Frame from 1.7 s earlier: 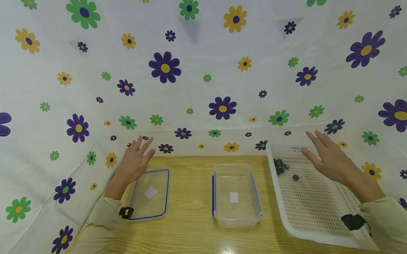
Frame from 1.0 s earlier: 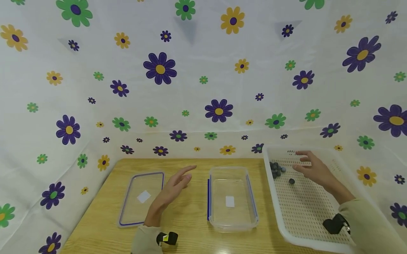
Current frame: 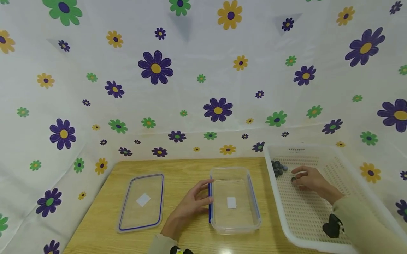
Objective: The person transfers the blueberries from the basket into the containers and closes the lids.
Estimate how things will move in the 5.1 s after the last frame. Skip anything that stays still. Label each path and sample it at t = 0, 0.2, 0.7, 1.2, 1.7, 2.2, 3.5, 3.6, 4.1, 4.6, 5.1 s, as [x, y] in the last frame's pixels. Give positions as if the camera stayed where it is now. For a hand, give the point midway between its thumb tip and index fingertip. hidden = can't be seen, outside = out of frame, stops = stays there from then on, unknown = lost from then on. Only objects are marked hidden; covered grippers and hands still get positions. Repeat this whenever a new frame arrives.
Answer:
clear plastic container with blue clips: [234, 200] [234, 200] [230, 201] [220, 203] [220, 202] [216, 196] stops
dark blueberry: [293, 180] [293, 179] [294, 172] [278, 151] [251, 161] [221, 178] [198, 223] stops
left hand: [214, 187] [214, 186] [210, 188] [202, 188] [202, 187] [201, 186] [197, 183] stops
right hand: [292, 175] [292, 176] [292, 172] [278, 151] [252, 160] [224, 176] [243, 163] [254, 156] [284, 143] [286, 163] [283, 167]

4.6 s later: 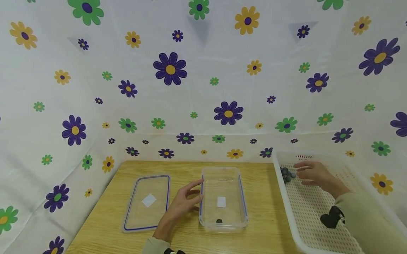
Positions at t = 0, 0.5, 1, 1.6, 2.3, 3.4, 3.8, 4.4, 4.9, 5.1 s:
light blue blueberry: [293, 175] [292, 174] [294, 173] [296, 153] [276, 159] [225, 182] [220, 191] [210, 202] stops
right hand: [295, 169] [291, 173] [293, 171] [295, 153] [274, 159] [227, 181] [221, 188] [223, 188] [239, 173] [257, 160]

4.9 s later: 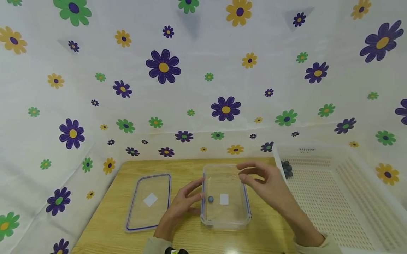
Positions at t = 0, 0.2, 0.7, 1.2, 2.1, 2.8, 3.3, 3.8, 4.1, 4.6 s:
dark blueberry: hidden hidden hidden hidden [290, 168] [294, 160] [292, 145] [274, 149] [263, 155] [239, 169]
right hand: [238, 170] [255, 157] [283, 142] [288, 151] [289, 168] [294, 159] [292, 145] [274, 150] [262, 157] [239, 169]

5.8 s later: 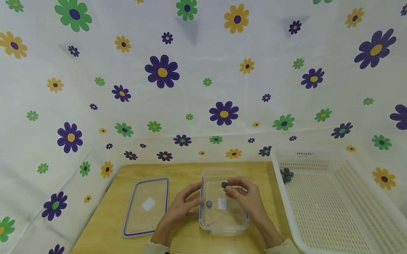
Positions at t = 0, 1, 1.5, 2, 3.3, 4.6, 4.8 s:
dark blueberry: [225, 185] [208, 196] stops
grey-blue blueberry: hidden hidden hidden [291, 174] [290, 174] [282, 161] [271, 166]
right hand: [227, 183] [250, 159] [284, 146] [291, 156] [291, 171] [281, 159] [270, 164]

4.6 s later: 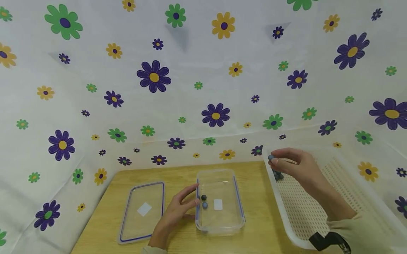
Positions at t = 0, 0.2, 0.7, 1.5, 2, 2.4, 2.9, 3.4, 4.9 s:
grey-blue blueberry: [271, 158] [260, 163] [230, 174] [216, 183] [205, 178] stops
right hand: [272, 157] [261, 162] [234, 174] [221, 185] [222, 184] [234, 168] [268, 145] [280, 156] [281, 169]

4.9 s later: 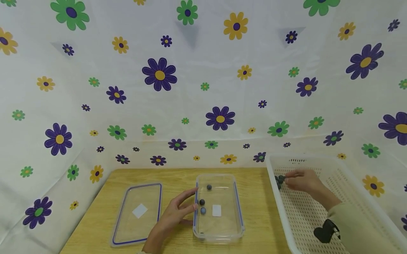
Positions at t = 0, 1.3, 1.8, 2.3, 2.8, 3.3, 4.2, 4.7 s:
dark blueberry: [286, 181] [272, 167] [255, 168] [236, 175] [225, 187] [217, 208] stops
right hand: [285, 177] [271, 166] [253, 170] [234, 177] [223, 187] [223, 189] [267, 158] [280, 159]

